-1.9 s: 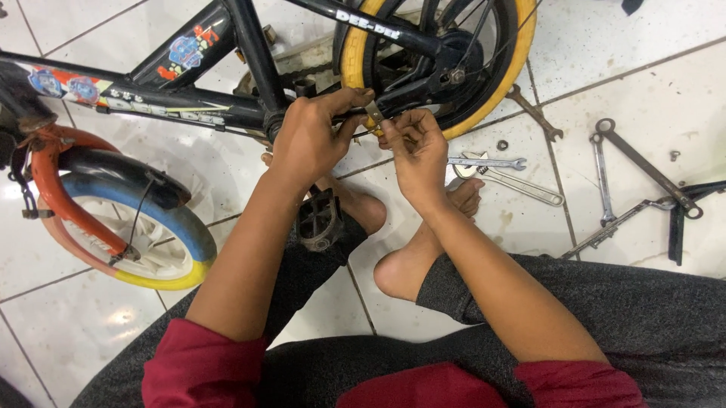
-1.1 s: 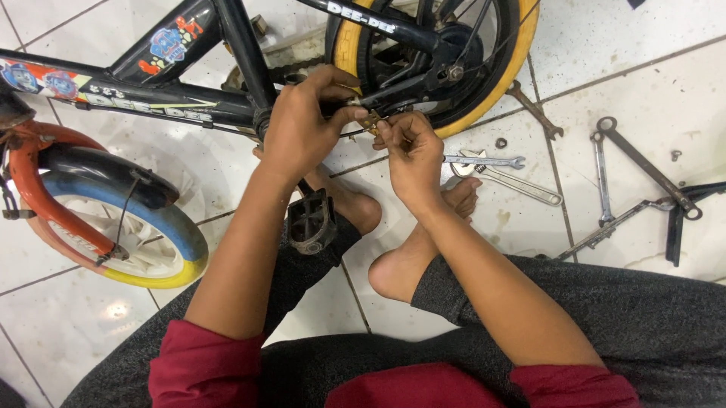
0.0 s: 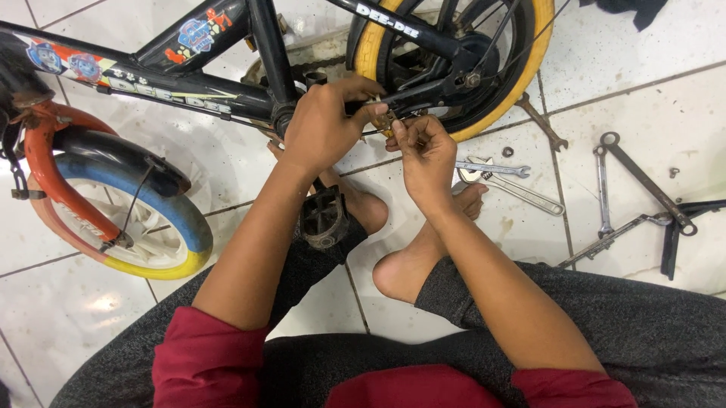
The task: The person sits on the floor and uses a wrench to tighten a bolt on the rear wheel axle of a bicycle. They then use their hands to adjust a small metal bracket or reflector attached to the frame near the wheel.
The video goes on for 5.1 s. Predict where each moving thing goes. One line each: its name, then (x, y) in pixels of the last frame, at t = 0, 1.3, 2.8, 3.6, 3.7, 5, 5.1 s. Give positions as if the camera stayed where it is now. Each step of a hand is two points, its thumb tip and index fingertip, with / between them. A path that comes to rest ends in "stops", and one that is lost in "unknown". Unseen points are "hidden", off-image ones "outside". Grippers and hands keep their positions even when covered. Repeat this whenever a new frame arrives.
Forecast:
left hand: (390, 105)/(382, 97) (383, 122)/(379, 91) (385, 109)/(380, 91) (388, 118)/(383, 90) (388, 117)/(383, 89) (363, 95)/(382, 94) (364, 96)/(383, 95)
right hand: (396, 125)/(411, 144) (390, 123)/(400, 115) (399, 120)/(401, 112) (395, 121)/(399, 112) (396, 120)/(399, 113) (376, 122)/(386, 114) (386, 122)/(380, 115)

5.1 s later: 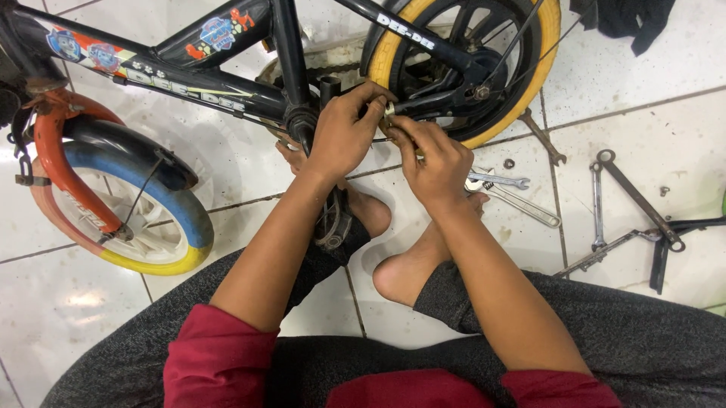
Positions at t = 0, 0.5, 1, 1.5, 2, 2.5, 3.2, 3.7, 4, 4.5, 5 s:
left hand: (380, 100)/(397, 101) (381, 102)/(396, 103) (382, 102)/(396, 102) (386, 95)/(394, 100) (386, 96)/(394, 102) (385, 94)/(393, 101) (386, 95)/(394, 102) (388, 95)/(394, 95) (388, 96)/(392, 91) (364, 94)/(364, 88) (382, 150)/(368, 122)
right hand: (400, 126)/(394, 119) (388, 127)/(395, 119) (396, 125)/(391, 124) (391, 129)/(392, 121) (389, 127)/(395, 119) (387, 130)/(396, 122) (392, 127)/(395, 119) (391, 127)/(404, 117) (388, 125)/(404, 117) (388, 122)/(399, 100) (395, 106)/(390, 93)

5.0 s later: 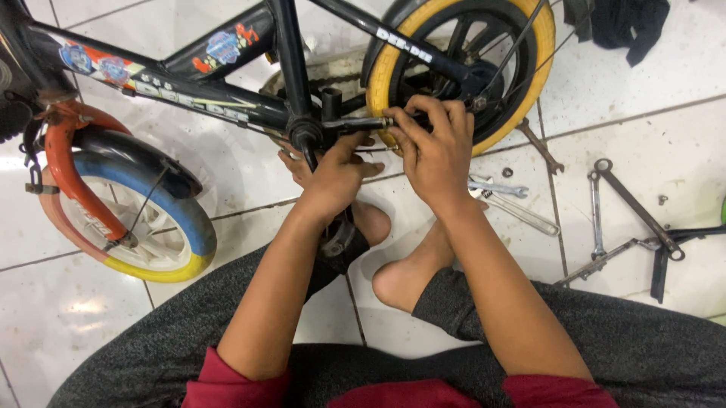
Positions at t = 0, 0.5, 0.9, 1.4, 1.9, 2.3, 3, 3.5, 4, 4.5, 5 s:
left hand: (382, 161)/(369, 134) (378, 157)/(385, 143) (375, 154)/(377, 134) (377, 138)/(374, 132) (379, 104)/(377, 105) (379, 105)/(376, 108) (379, 107)/(375, 109) (378, 105)/(375, 106) (384, 116)/(378, 112) (385, 123)/(383, 119) (381, 120)/(374, 123)
right hand: (394, 119)/(390, 106) (399, 121)/(384, 106) (393, 131)/(382, 114) (390, 131)/(389, 109) (386, 123)/(391, 106) (378, 122)/(385, 120) (377, 137)/(383, 125) (374, 141)/(389, 143) (371, 146)/(392, 122) (400, 129)/(408, 114) (393, 130)/(401, 111)

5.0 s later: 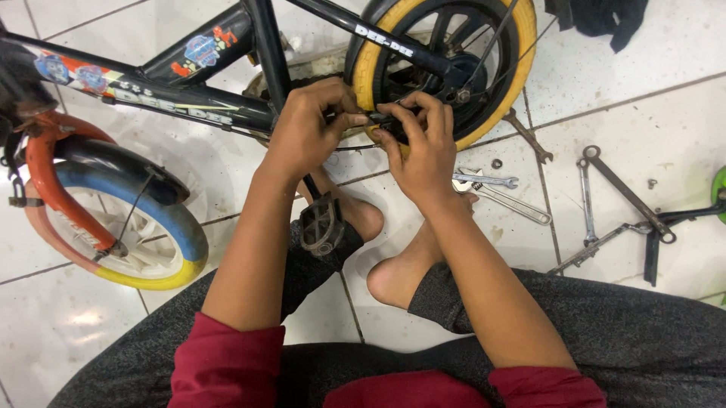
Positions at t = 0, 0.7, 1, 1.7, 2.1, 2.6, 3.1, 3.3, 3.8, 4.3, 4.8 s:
left hand: (364, 115)/(356, 119) (366, 128)/(363, 129) (367, 119)/(369, 99) (360, 103)/(364, 106) (359, 106)/(364, 108) (357, 103)/(364, 103) (357, 104)/(365, 103) (355, 106)/(364, 105) (355, 105)/(363, 103) (371, 119)/(367, 116) (372, 126)/(369, 121)
right hand: (377, 125)/(383, 106) (376, 124)/(378, 109) (374, 124)/(379, 117) (368, 134)/(370, 121) (361, 142)/(355, 125) (359, 142)/(369, 117) (356, 149)/(361, 123) (365, 143)/(372, 122) (352, 155)/(361, 123) (392, 122)/(395, 112) (378, 127)/(363, 138)

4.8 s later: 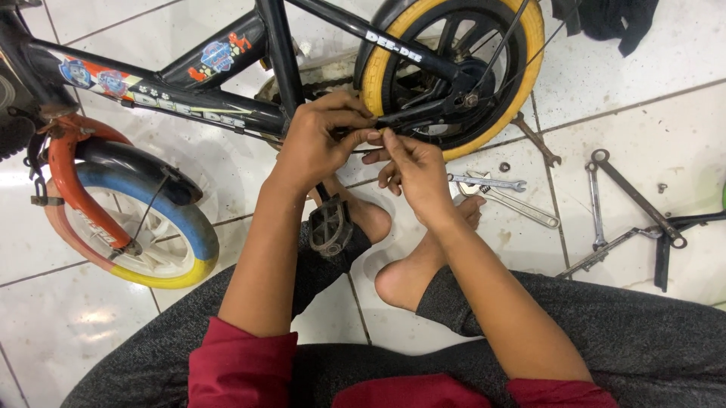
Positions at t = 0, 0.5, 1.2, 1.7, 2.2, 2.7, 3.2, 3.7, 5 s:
left hand: (381, 130)/(378, 125) (377, 153)/(378, 149) (373, 141)/(376, 116) (385, 142)/(384, 113) (387, 133)/(391, 111) (389, 134)/(390, 111) stops
right hand: (386, 131)/(371, 142) (383, 139)/(377, 136) (405, 143)/(407, 146) (412, 159)/(413, 146) (408, 156)/(411, 139) (396, 143)/(399, 140) (400, 139)/(393, 139) stops

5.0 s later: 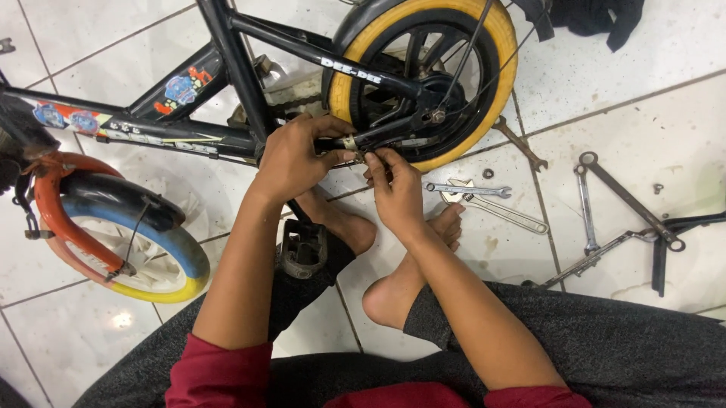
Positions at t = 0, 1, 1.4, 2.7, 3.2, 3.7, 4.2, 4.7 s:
small metal clamp bracket: (352, 146) (357, 143) (357, 146) (358, 161) (352, 166) (346, 162) (347, 146) (348, 152)
left hand: (355, 156)/(351, 132) (358, 151)/(354, 130) (358, 152)/(354, 132) (319, 189)/(345, 136) (289, 278)/(290, 278) (330, 142)/(342, 127) (341, 138)/(352, 133) (345, 150)/(351, 132)
right hand: (371, 154)/(367, 160) (377, 153)/(364, 161) (381, 159)/(379, 148) (379, 183)/(375, 161) (370, 183)/(371, 168) (344, 182)/(359, 171) (355, 160)/(360, 157) (348, 174)/(359, 157)

